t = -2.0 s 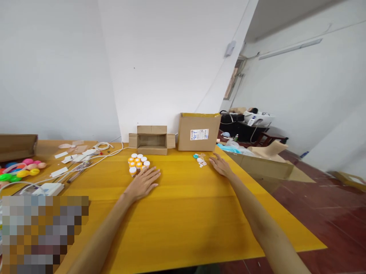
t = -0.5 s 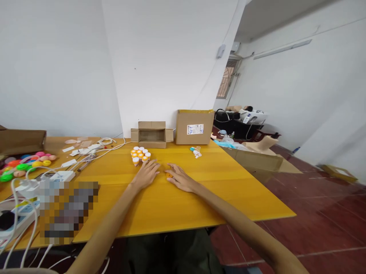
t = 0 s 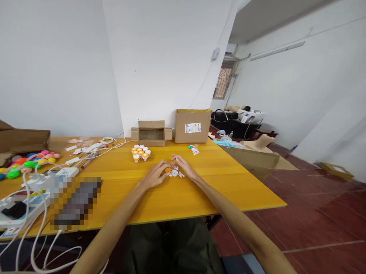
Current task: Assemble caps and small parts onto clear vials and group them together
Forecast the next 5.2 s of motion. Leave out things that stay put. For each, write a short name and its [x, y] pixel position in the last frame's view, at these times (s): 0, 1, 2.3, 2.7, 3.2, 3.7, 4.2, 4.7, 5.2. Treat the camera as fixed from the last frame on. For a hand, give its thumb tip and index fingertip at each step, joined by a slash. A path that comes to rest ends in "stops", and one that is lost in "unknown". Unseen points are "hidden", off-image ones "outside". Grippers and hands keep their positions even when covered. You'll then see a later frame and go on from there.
small orange-tinted vial: [168, 170] hidden hidden hidden hidden hidden [161, 175] stops
round white cap: [174, 173] [167, 174] [168, 174] [168, 174] [168, 174] [168, 170] stops
left hand: [169, 173]/[173, 168] [167, 176]/[167, 177] [164, 173]/[165, 176] [165, 176]/[164, 175] [168, 179]/[171, 175] [168, 178]/[170, 172] [168, 178]/[167, 171] [162, 177]/[164, 175] [161, 176]/[162, 177]
right hand: [176, 159]/[170, 162] [180, 157]/[179, 157] [179, 157]/[178, 159] [171, 162]/[171, 163] [175, 168]/[173, 169] [179, 169]/[172, 169] [180, 169]/[172, 168] [180, 170]/[175, 170] [179, 170]/[177, 172]

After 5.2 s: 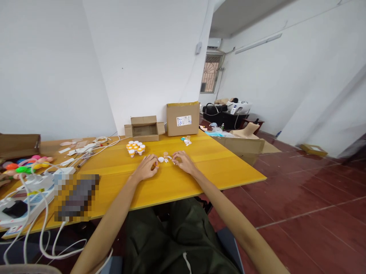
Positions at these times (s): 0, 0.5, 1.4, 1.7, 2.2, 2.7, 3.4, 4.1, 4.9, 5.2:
small white plastic part: [174, 161] [176, 162] [161, 167] [161, 167] [161, 167] hidden hidden hidden hidden hidden
right hand: [172, 160]/[171, 162] [174, 157]/[171, 159] [170, 160]/[166, 160] [171, 159]/[167, 160] [182, 155]/[178, 156] [180, 158]/[177, 159] [177, 158]/[174, 159] [183, 160]/[178, 160] [175, 164]/[174, 164] [174, 164]/[173, 165]

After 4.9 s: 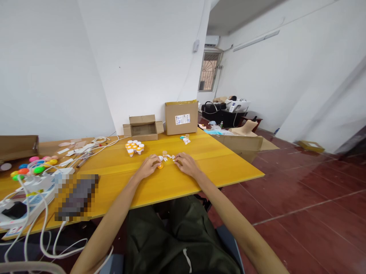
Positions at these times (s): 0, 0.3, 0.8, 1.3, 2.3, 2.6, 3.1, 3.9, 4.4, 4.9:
small white plastic insert: [174, 161] [174, 161] [171, 163] [171, 164] [164, 164] [164, 164] [163, 164] hidden hidden hidden
left hand: [160, 164]/[161, 166] [160, 166]/[161, 165] [162, 168]/[162, 165] stops
right hand: [174, 162]/[173, 163] [174, 162]/[172, 164] [170, 163]/[169, 166] [170, 165]/[170, 168] [163, 164]/[161, 167] [163, 164]/[162, 167] [163, 164]/[161, 167] [172, 158]/[167, 160] [175, 159]/[172, 160] [172, 162]/[170, 163]

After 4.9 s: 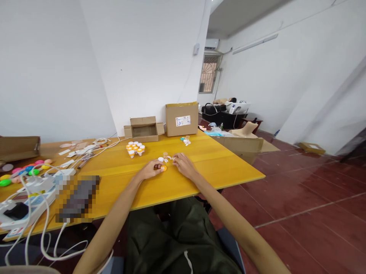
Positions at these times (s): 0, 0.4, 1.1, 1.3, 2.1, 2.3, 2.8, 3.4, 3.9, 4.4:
small white plastic piece: [173, 160] [172, 161] [166, 165] [165, 165] [165, 166] hidden hidden hidden hidden hidden
right hand: [173, 163]/[171, 165] [172, 163]/[170, 166] [165, 167]/[164, 169] stops

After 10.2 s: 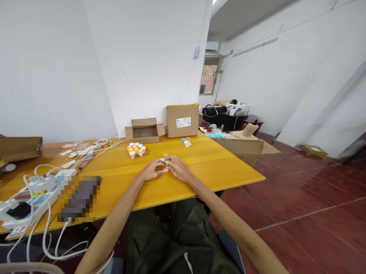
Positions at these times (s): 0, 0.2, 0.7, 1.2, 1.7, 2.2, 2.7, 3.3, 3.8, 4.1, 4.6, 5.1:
right hand: [166, 167]/[164, 169] [167, 168]/[165, 171] [166, 170]/[166, 172] [167, 169]/[167, 172] [167, 169]/[166, 171] [168, 169]/[164, 172] [184, 161]/[181, 163] [180, 163]/[174, 164] [167, 168]/[164, 170] stops

